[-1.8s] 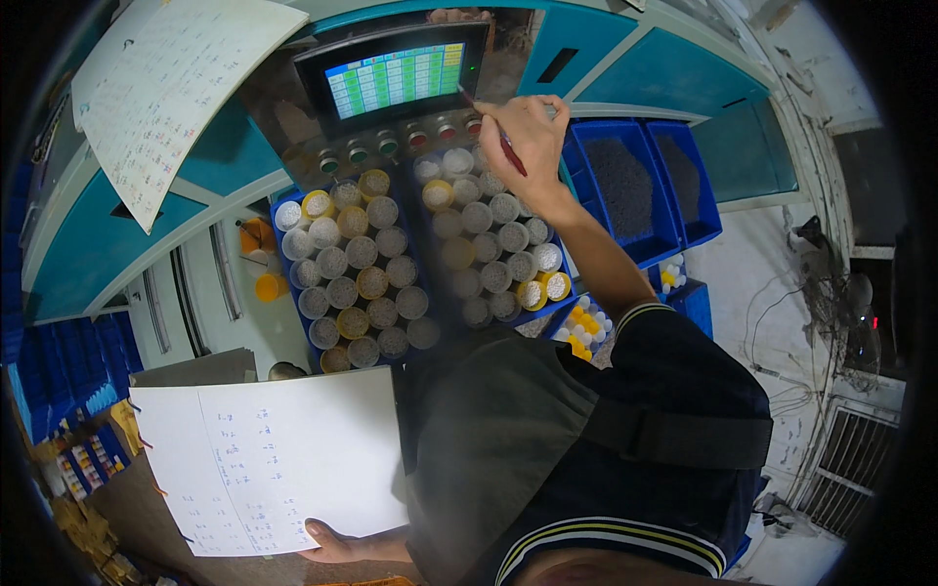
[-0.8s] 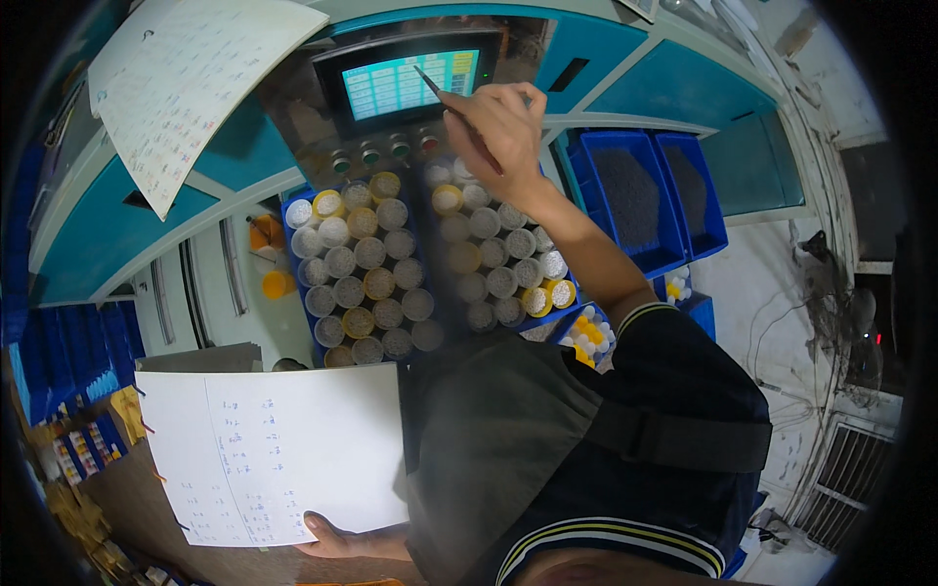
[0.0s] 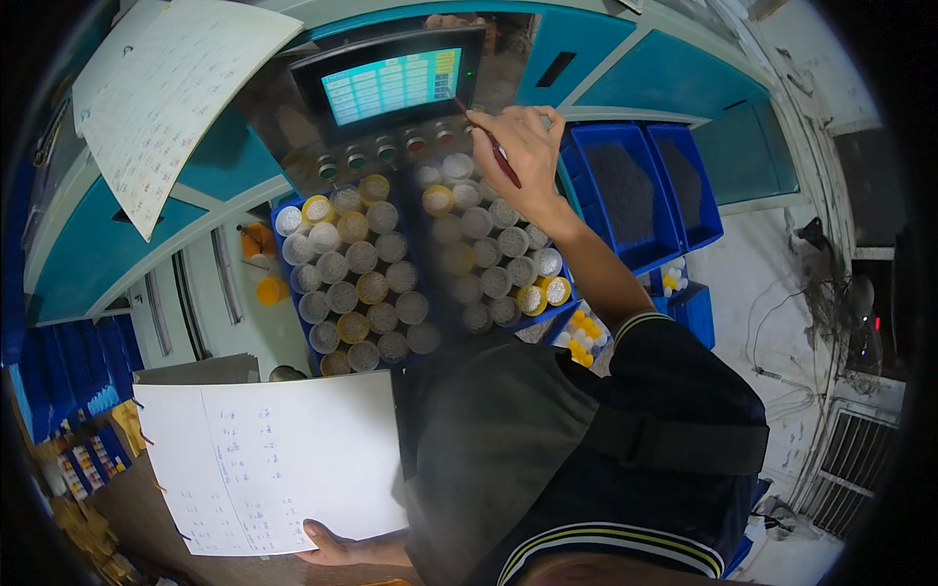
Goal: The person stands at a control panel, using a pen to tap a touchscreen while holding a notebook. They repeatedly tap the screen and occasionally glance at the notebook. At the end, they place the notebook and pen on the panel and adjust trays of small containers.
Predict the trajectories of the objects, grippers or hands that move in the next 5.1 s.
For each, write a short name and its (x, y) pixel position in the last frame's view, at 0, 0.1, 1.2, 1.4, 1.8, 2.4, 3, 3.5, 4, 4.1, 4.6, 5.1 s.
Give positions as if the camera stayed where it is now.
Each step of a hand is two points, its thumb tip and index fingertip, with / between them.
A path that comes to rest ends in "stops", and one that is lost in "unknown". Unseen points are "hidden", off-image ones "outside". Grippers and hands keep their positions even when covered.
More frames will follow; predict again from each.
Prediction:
white ring-bound notebook: (273, 466) (271, 465) (272, 463) (271, 463) (272, 464) (277, 466) (276, 465) (280, 461) (270, 453) (272, 456) (281, 458) (287, 444)
dark red pen: (491, 142) (492, 137) (494, 127) (488, 131) (466, 127) (459, 136) (482, 142) (479, 126) (470, 116) (467, 114) (459, 121) (447, 118)
left hand: (301, 519)/(273, 519) (299, 519)/(271, 518) (307, 517)/(281, 517) (301, 518)/(275, 518) (304, 518)/(276, 519) (309, 519)/(280, 520) (307, 517)/(277, 517) (306, 518)/(277, 514) (316, 500)/(283, 496) (314, 500)/(283, 496) (310, 493)/(289, 488) (305, 504)/(278, 504)
right hand: (477, 132)/(472, 114) (479, 128)/(475, 110) (478, 118)/(476, 100) (468, 123)/(467, 105) (444, 128)/(447, 106) (448, 128)/(438, 112) (469, 133)/(462, 121) (459, 115)/(451, 97) (459, 114)/(450, 97) (454, 115)/(446, 98) (440, 127)/(433, 107) (432, 117)/(420, 101)

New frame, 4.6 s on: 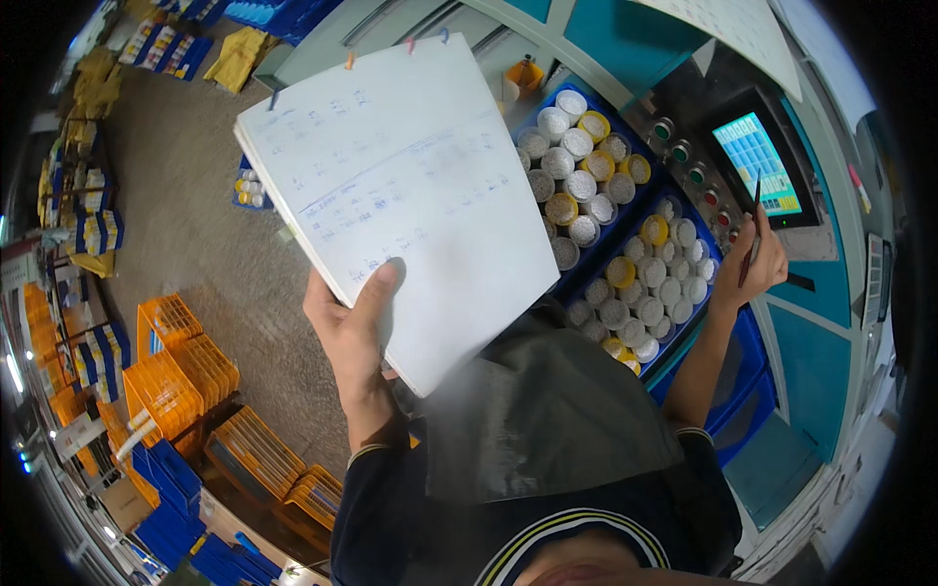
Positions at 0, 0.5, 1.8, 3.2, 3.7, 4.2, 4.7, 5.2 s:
dark red pen: (755, 231) (761, 225) (743, 229) (759, 248) (754, 255) (751, 238) (754, 252) (753, 207)
left hand: (386, 262)/(358, 233) (351, 261)/(313, 228) (343, 256)/(305, 227) (335, 255)/(306, 230) stops
right hand: (744, 218)/(756, 206) (754, 211)/(766, 200) (743, 217)/(753, 207) (759, 237)/(766, 229) (754, 241)/(763, 232) (751, 232)/(760, 220) (753, 240)/(762, 232) (749, 202)/(759, 192)

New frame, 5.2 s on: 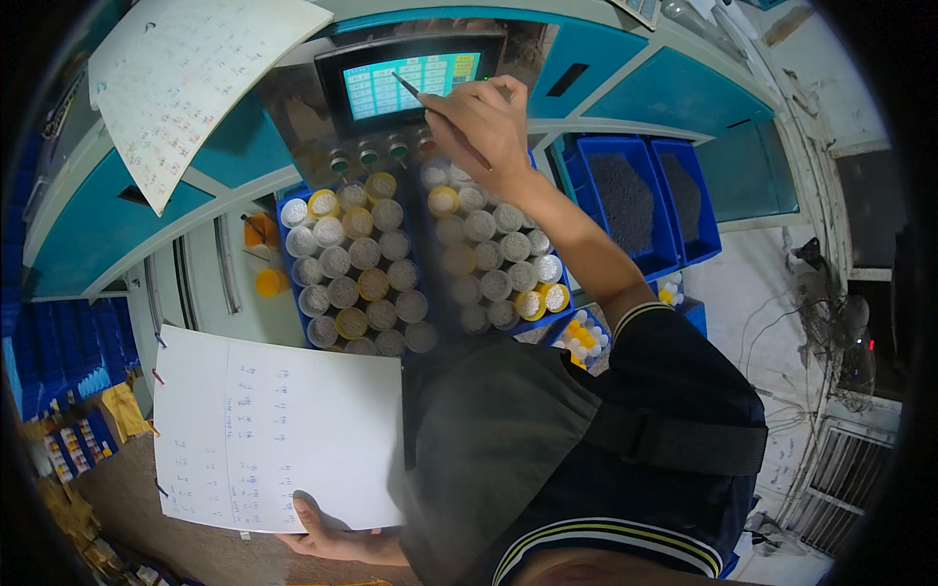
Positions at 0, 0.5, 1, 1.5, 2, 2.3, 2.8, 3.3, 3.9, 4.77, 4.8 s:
dark red pen: (443, 119) (459, 125) (469, 136) (474, 139) (456, 129) (465, 127) (446, 135) (465, 141) (490, 126) (437, 121) (434, 119)
left hand: (290, 501)/(268, 497) (292, 500)/(269, 499) (292, 501)/(269, 498) (292, 501)/(272, 498) (294, 502)/(272, 498) (293, 501)/(273, 499) (295, 499)/(271, 497) (295, 500)/(270, 498) (309, 485)/(280, 481) (298, 495)/(271, 497) (298, 495)/(271, 497)
right hand: (436, 120)/(428, 104) (448, 122)/(441, 107) (457, 128)/(451, 113) (459, 132)/(452, 117) (439, 124)/(434, 110) (448, 122)/(442, 107) (438, 131)/(428, 117) (454, 134)/(448, 122) (472, 120)/(461, 106) (431, 120)/(417, 103) (427, 120)/(414, 103)

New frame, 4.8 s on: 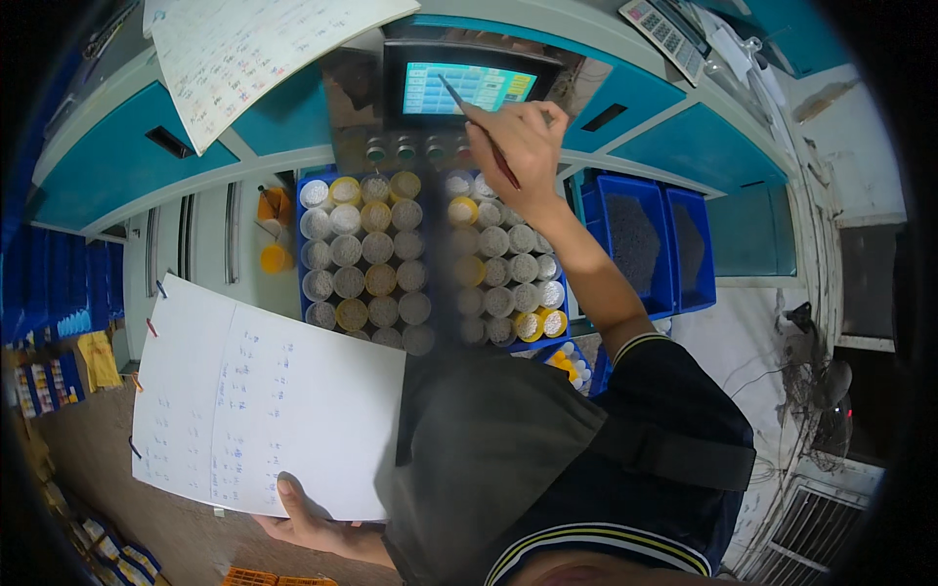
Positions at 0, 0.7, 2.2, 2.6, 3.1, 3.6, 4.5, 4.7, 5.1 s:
dark red pen: (484, 129) (501, 146) (545, 149) (535, 142) (529, 156) (530, 159) (504, 143) (508, 152) (527, 156)
right hand: (476, 128)/(469, 109) (494, 145)/(490, 130) (537, 139)/(528, 122) (524, 135)/(521, 118) (520, 149)/(517, 134) (517, 150)/(515, 135) (495, 136)/(493, 123) (500, 144)/(496, 132) (517, 148)/(514, 134)

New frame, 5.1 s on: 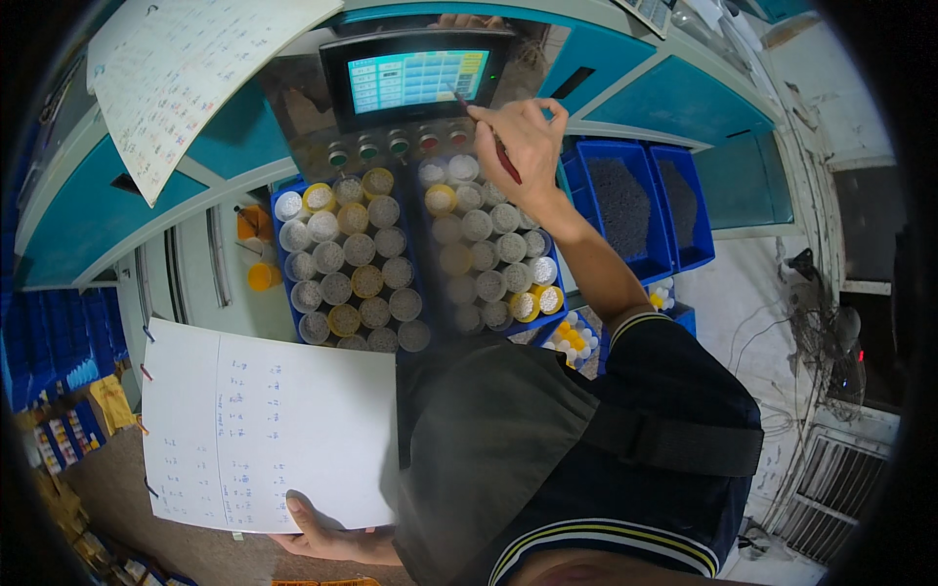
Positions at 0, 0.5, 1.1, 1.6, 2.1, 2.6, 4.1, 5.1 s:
dark red pen: (491, 136) (421, 127) (458, 121) (449, 136) (462, 143) (495, 138) (459, 126) (463, 133)
right hand: (480, 129)/(474, 115) (416, 130)/(409, 114) (448, 116)/(442, 101) (438, 129)/(432, 117) (453, 138)/(446, 124) (480, 128)/(469, 111) (449, 123)/(442, 108) (456, 133)/(445, 117)

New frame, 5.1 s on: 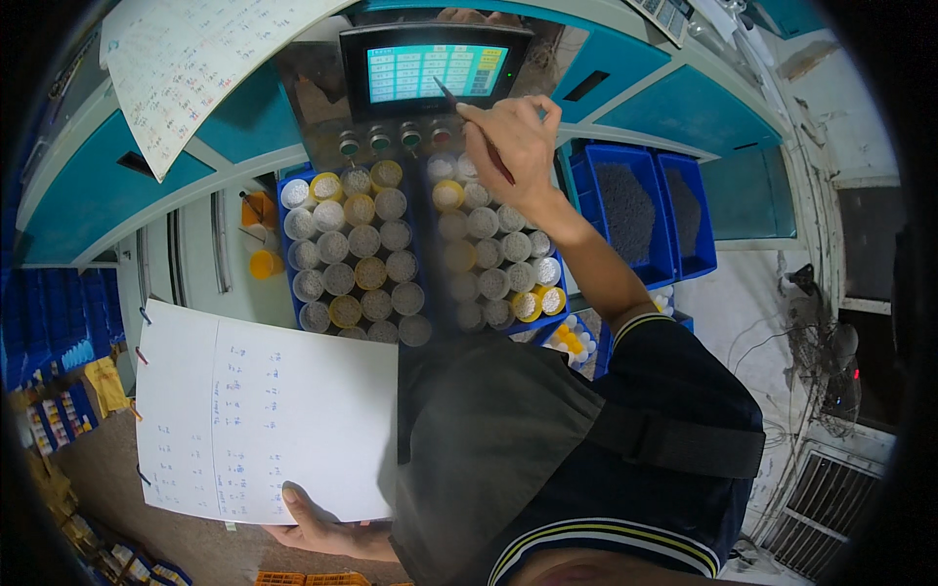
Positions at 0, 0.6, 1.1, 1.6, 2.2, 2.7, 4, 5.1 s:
dark red pen: (478, 129) (518, 115) (524, 122) (524, 139) (467, 127) (508, 129) (444, 126) (496, 131)
right hand: (471, 128)/(462, 111) (507, 111)/(499, 95) (515, 116)/(508, 98) (515, 130)/(508, 116) (459, 124)/(453, 109) (496, 119)/(489, 103) (436, 127)/(429, 111) (491, 128)/(484, 113)

